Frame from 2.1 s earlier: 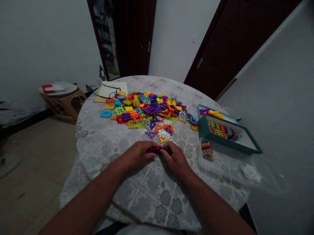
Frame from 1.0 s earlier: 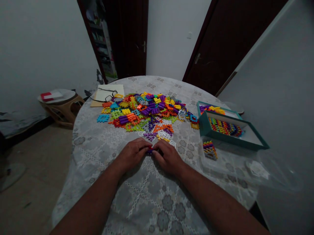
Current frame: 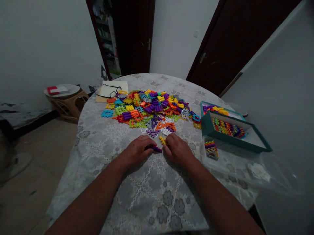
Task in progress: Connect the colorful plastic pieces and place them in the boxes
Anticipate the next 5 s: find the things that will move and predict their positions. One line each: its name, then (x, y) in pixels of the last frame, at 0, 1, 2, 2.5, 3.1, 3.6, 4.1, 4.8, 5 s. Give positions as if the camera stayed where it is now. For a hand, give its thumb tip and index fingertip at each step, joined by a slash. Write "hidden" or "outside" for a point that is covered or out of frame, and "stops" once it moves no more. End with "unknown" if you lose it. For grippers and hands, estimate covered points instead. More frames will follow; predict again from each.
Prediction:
yellow plastic piece: (162, 140) (158, 148) (159, 147) (157, 147) (158, 148) (157, 147) hidden hidden hidden
purple plastic piece: hidden (171, 129) (180, 133) (157, 145) (159, 146) (158, 145) hidden hidden hidden
orange plastic piece: (171, 126) (171, 126) (171, 126) (171, 126) (174, 123) (174, 123) (154, 142) hidden hidden
right hand: (165, 145)/(165, 144) (171, 135)/(171, 129) (180, 134)/(180, 131) (161, 148)/(158, 148) (172, 131)/(169, 126) (175, 125)/(178, 123) (165, 140)/(161, 139) (160, 137)/(154, 135) (158, 135)/(153, 135)

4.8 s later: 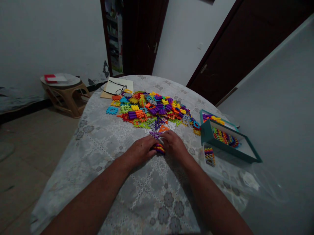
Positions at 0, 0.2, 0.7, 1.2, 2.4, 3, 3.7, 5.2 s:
stack of colorful plastic pieces: (159, 149) (160, 149) (160, 149) (159, 147) (160, 147) (159, 146) (160, 148) (214, 161)
light purple plastic piece: (156, 134) (155, 134) (162, 141) (159, 144) hidden hidden hidden hidden
orange plastic piece: (163, 129) (163, 129) (163, 129) (163, 129) (164, 140) (160, 142) hidden hidden
left hand: (156, 151)/(160, 147) (156, 152)/(159, 148) (156, 151)/(160, 144) (155, 151)/(159, 144) (154, 151)/(160, 140) (153, 151)/(159, 140) (155, 151)/(159, 142) (157, 150)/(156, 144)
right hand: (163, 140)/(157, 137) (161, 138)/(156, 137) (167, 145)/(164, 145) (164, 147)/(161, 146) (166, 141)/(163, 140) (165, 144)/(161, 138) (164, 153)/(160, 146) (220, 169)/(215, 160)

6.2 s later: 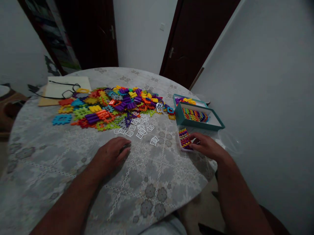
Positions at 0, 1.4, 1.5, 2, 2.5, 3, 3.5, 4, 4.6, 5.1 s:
white plastic frame piece: (154, 140) (153, 143) (154, 143) (155, 144) (155, 164) (156, 162) (156, 161) hidden hidden hidden
left hand: (128, 149)/(129, 145) (127, 149)/(130, 147) (127, 149)/(130, 147) (128, 149)/(131, 147) (129, 146)/(132, 137) (124, 142)/(128, 140) (124, 147)/(127, 141) (120, 139)/(123, 134) (118, 146)/(121, 131) (119, 146)/(123, 132)
right hand: (189, 145)/(186, 141) (154, 144)/(157, 143) (154, 145)/(157, 143) (155, 146)/(158, 145) (129, 148)/(130, 146) (156, 157)/(157, 153) (159, 161)/(160, 161) (134, 132)/(133, 130) (132, 138)/(132, 137) (140, 132)/(139, 126)

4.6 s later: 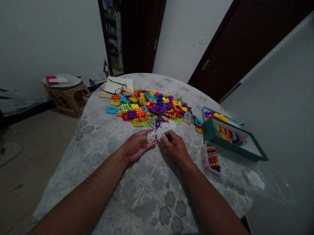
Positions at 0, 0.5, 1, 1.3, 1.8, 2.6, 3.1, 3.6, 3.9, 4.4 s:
left hand: (151, 143)/(154, 130) (151, 143)/(155, 132) (149, 136)/(152, 129) (149, 136)/(151, 129) (151, 134)/(155, 131) (149, 139)/(152, 130) (149, 138)/(153, 130) (150, 137)/(153, 130) (151, 134)/(154, 130) (150, 133)/(154, 133)
right hand: (162, 139)/(162, 139) (170, 136)/(169, 130) (175, 138)/(175, 135) (179, 136)/(178, 136) (157, 137)/(154, 132) (167, 136)/(170, 134) (168, 137)/(170, 134) (169, 137)/(173, 136) (166, 133)/(169, 133) (150, 140)/(148, 135)

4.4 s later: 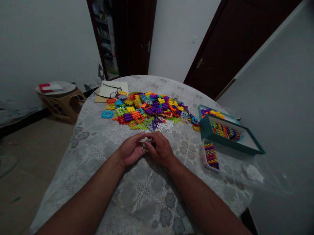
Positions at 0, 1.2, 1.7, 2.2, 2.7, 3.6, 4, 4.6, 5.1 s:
bunch of white plastic pieces: (145, 142) (138, 137) (138, 137) (131, 134) (131, 135) (133, 135) (137, 136) (139, 134) (140, 134)
left hand: (147, 135)/(150, 134) (135, 129)/(139, 128) (135, 129)/(138, 129) (123, 126)/(129, 125) (123, 125)/(129, 125) (126, 125)/(132, 126) (135, 139)/(137, 125) (139, 138)/(138, 125) (139, 137)/(138, 126)
right hand: (147, 142)/(144, 137) (156, 139)/(156, 137) (145, 134)/(148, 133) (149, 134)/(147, 130) (149, 134)/(145, 131) (157, 138)/(156, 136) (162, 141)/(159, 138) (163, 141)/(163, 141) (163, 142)/(162, 137)

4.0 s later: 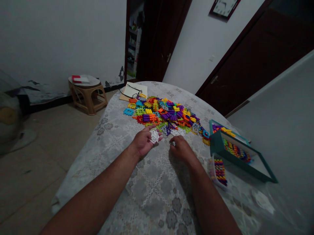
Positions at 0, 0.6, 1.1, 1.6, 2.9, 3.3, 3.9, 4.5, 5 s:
bunch of white plastic pieces: (154, 136) (155, 134) (156, 134) (159, 137) (156, 137) (150, 133) (150, 134) (152, 135) (159, 140)
left hand: (153, 138)/(155, 126) (155, 138)/(155, 126) (155, 137)/(156, 127) (157, 141)/(160, 129) (155, 133)/(156, 127) (148, 129)/(149, 124) (149, 126)/(151, 124) (152, 131)/(153, 125) (159, 137)/(159, 123)
right hand: (173, 146)/(170, 142) (174, 146)/(174, 146) (174, 147)/(174, 142) (166, 136)/(168, 138) (165, 135)/(162, 133) (160, 139)/(162, 137) (161, 139)/(164, 139) (161, 134)/(162, 134) (168, 132)/(164, 135)

